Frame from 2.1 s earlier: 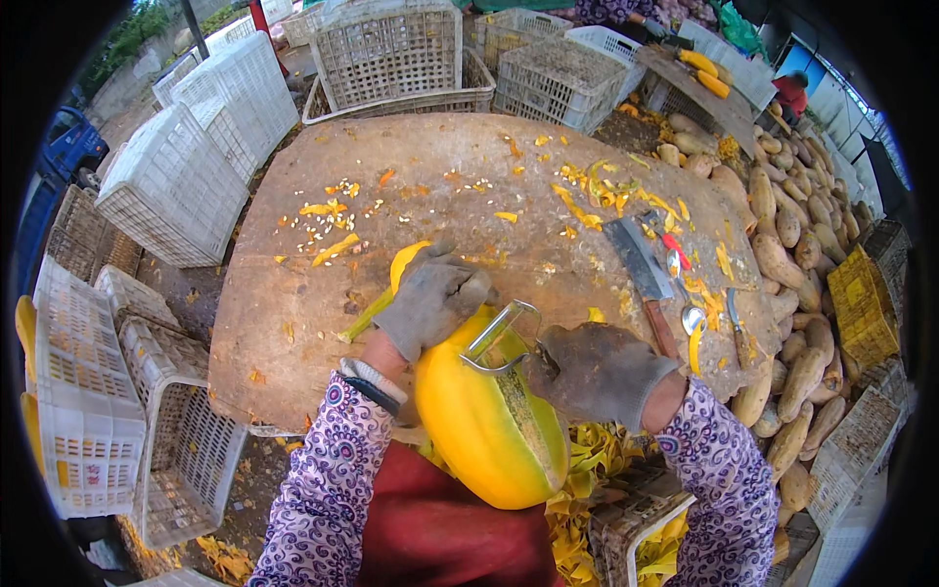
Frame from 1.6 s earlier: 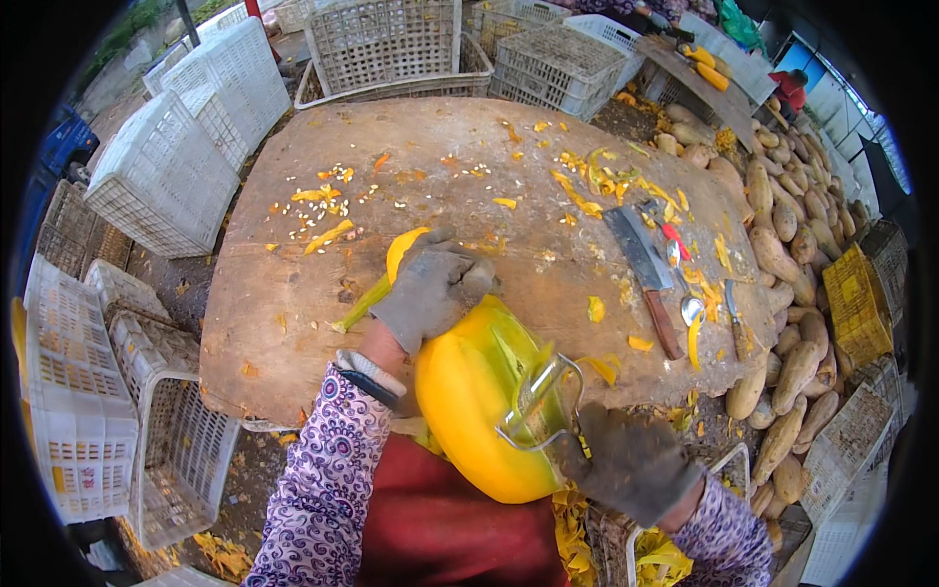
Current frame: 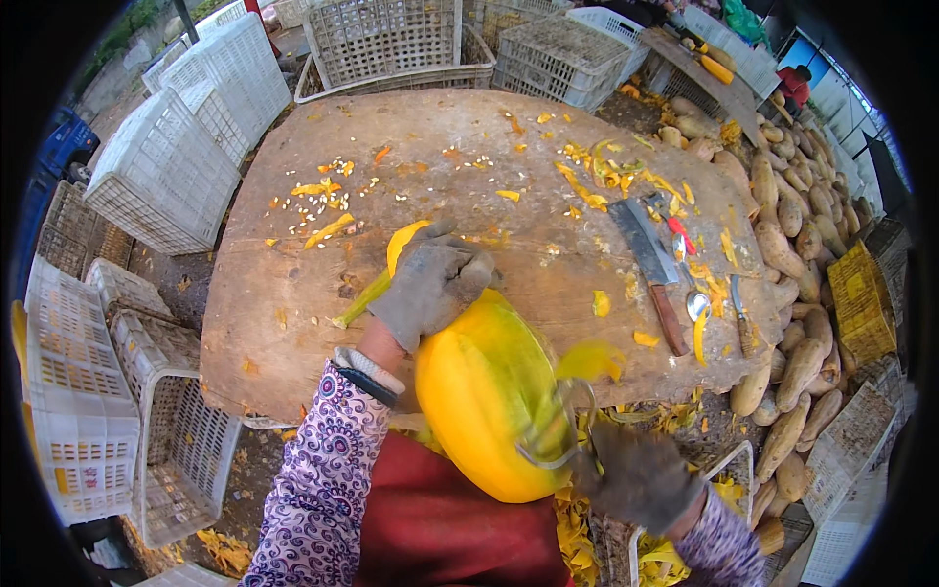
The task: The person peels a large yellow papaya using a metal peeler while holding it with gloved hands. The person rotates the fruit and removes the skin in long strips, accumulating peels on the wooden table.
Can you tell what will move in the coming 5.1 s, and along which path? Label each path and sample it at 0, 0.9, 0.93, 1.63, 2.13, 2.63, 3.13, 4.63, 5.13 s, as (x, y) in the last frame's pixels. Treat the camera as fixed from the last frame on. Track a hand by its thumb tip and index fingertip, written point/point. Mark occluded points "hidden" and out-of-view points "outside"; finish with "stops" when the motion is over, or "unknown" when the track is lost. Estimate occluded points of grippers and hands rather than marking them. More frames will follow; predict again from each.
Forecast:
metal peeler: (558, 429) (483, 330) (480, 326) (575, 475) (589, 485) (541, 475) (532, 483) (540, 391) (585, 500)
left hand: (487, 269)/(493, 282) (486, 265)/(485, 275) (486, 265)/(485, 274) (484, 259)/(485, 275) (477, 258)/(481, 275) (471, 251)/(474, 278) (475, 254)/(474, 279) (489, 273)/(495, 279) (488, 272)/(494, 278)
right hand: (575, 453)/(606, 452) (523, 378)/(552, 365) (512, 373)/(545, 359) (575, 504)/(600, 492) (571, 510)/(584, 494) (529, 497)/(545, 477) (518, 509)/(533, 487) (570, 417)/(599, 419) (583, 512)/(589, 496)

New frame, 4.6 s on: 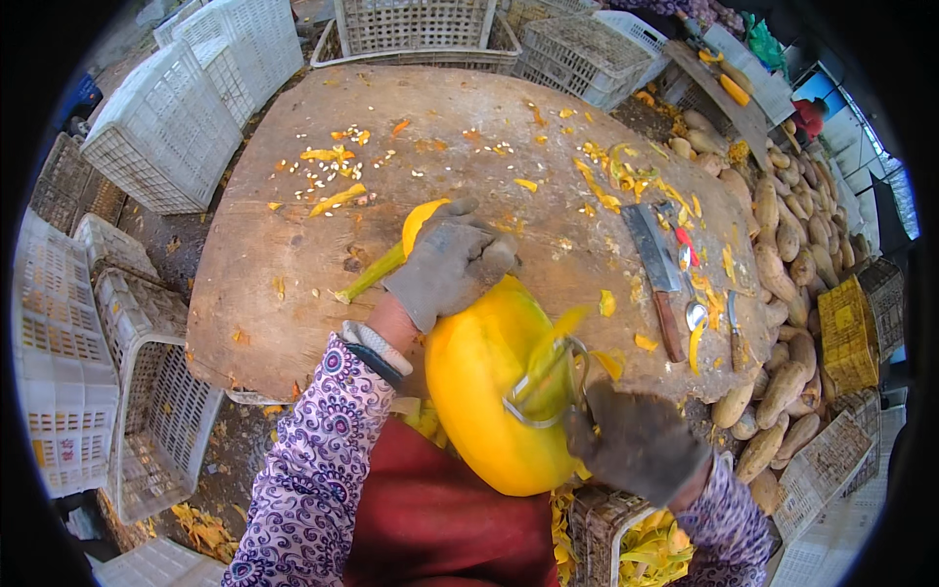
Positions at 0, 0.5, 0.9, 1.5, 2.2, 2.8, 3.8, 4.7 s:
metal peeler: (549, 384) (574, 496) (568, 373) (554, 440) (588, 371) (575, 405) (524, 297) (554, 488)
left hand: (507, 260)/(509, 267) (506, 259)/(508, 266) (507, 258)/(507, 262) (512, 259)/(507, 263) (505, 258)/(508, 263) (503, 252)/(507, 264) (494, 246)/(495, 264) (496, 245)/(496, 267)
right hand: (577, 413)/(605, 417) (572, 507)/(578, 492) (589, 408)/(612, 407) (575, 463)/(603, 463) (595, 412)/(605, 405) (586, 443)/(600, 435) (558, 338)/(551, 330) (548, 511)/(551, 512)

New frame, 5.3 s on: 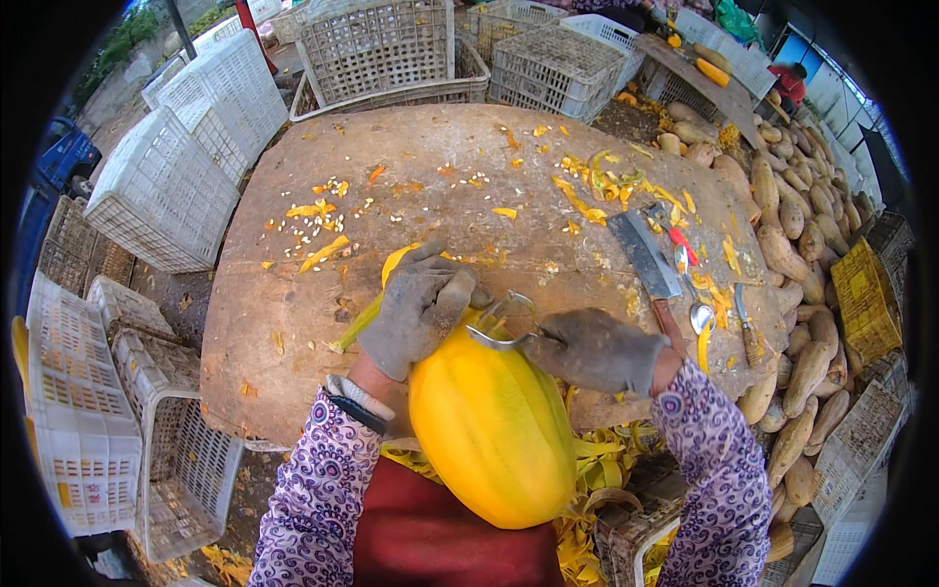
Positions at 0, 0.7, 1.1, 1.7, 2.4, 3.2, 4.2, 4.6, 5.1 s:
metal peeler: (503, 323) (578, 486) (585, 479) (540, 382) (595, 463) (569, 486) (506, 340) (592, 482) (511, 313)
left hand: (467, 283)/(476, 300) (467, 281)/(471, 298) (456, 278)/(469, 293) (451, 277)/(467, 298) (455, 277)/(472, 297) (454, 277)/(467, 300) (447, 274)/(476, 278) stops
right hand: (528, 350)/(545, 347) (582, 509)/(600, 506) (581, 504)/(583, 507) (564, 409)/(566, 413) (592, 490)/(587, 495) (575, 517)/(585, 520) (534, 362)/(541, 372) (615, 496)/(606, 491) (553, 359)/(534, 338)

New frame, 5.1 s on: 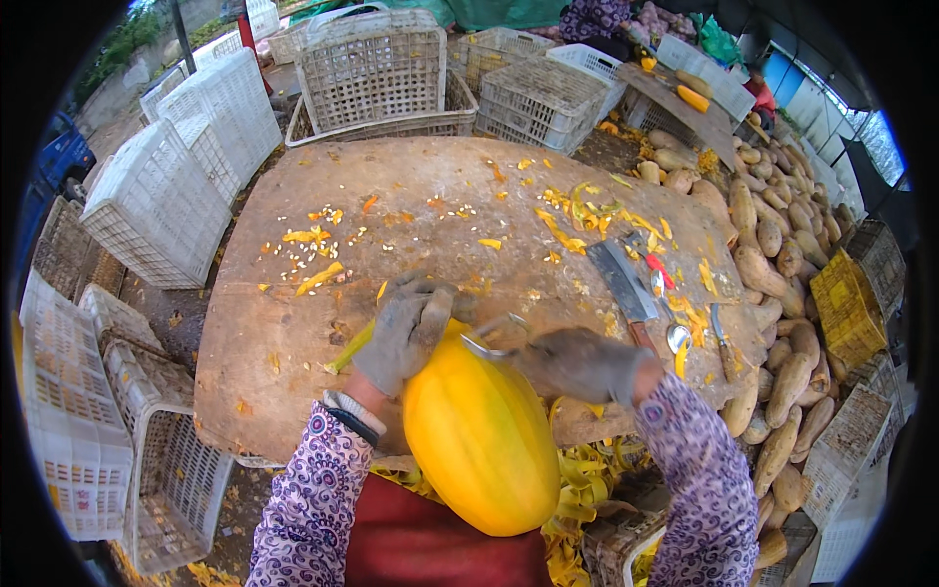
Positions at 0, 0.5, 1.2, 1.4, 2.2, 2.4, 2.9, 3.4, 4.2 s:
metal peeler: (496, 338) (538, 423) (527, 390) (483, 374) (592, 522) (567, 435) (547, 444) (575, 434) (551, 490)
right hand: (536, 380)/(518, 360) (568, 461)/(577, 447) (556, 425)/(558, 423) (505, 408)/(530, 402) (577, 536)/(583, 520) (570, 473)/(584, 468) (562, 476)/(585, 475) (576, 464)/(580, 473) (552, 515)/(557, 519)

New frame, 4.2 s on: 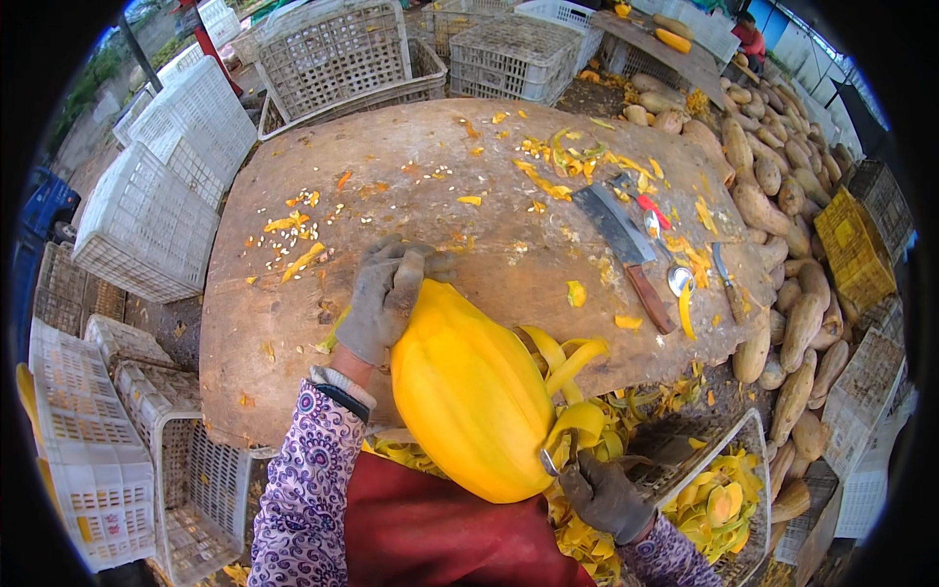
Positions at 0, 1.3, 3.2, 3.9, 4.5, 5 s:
large yellow papaya: (469, 390) (472, 389) (489, 387) (496, 383) stops
metal peeler: (559, 451) (527, 432) (552, 429) (513, 379) (543, 436) (622, 458)
left hand: (419, 261)/(443, 268) (431, 262)/(451, 260) (449, 250)/(457, 258) (458, 258)/(461, 255) stops
right hand: (561, 476)/(568, 481) (553, 449)/(578, 446) (562, 458)/(594, 465) (536, 419)/(570, 421) (555, 468)/(584, 468) (620, 481)/(636, 486)

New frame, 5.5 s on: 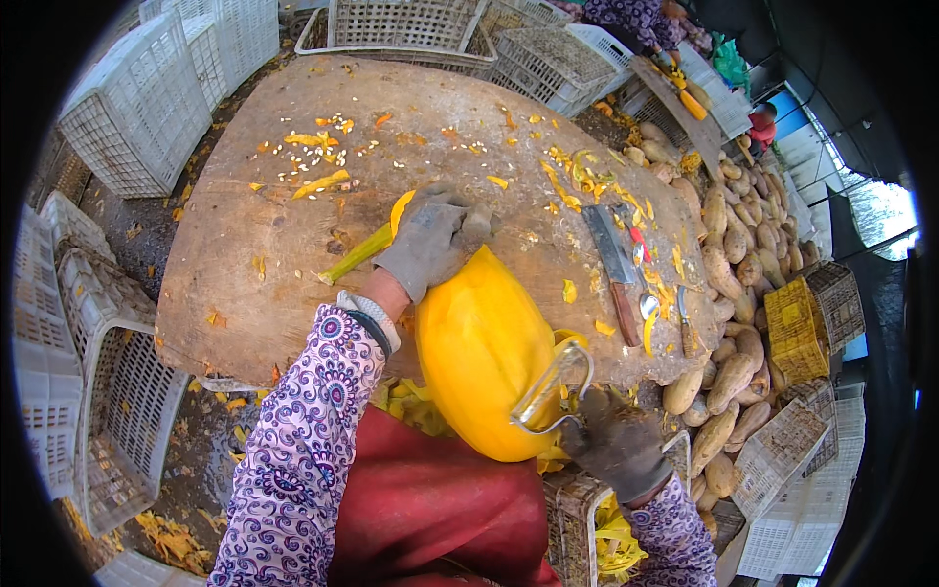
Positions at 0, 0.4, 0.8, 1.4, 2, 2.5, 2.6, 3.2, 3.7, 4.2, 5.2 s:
large yellow papaya: (487, 354) (488, 354) (485, 354) (483, 355) (478, 352) (479, 352) (476, 352) (467, 354) (470, 354) (475, 356) (478, 353)
metal peeler: (552, 389) (621, 389) (503, 296) (563, 472) (514, 314) (544, 474) (540, 476) (491, 457) (529, 432) (511, 458) (548, 431)
left hand: (488, 222)/(479, 227) (484, 220)/(481, 225) (484, 225)/(480, 231) (481, 222)/(478, 225) (469, 222)/(470, 226) (467, 210)/(467, 225) (468, 213)/(465, 218) (461, 206)/(459, 214) (462, 202)/(464, 213) (466, 212)/(466, 217) (475, 213)/(471, 223)
right hand: (565, 423)/(590, 413) (610, 426)/(632, 420) (528, 330)/(550, 330) (568, 492)/(580, 495) (538, 346)/(549, 352) (538, 493)/(540, 483) (537, 492)/(538, 478) (483, 484)/(489, 458) (534, 458)/(542, 460) (508, 489)/(512, 489) (548, 458)/(564, 453)

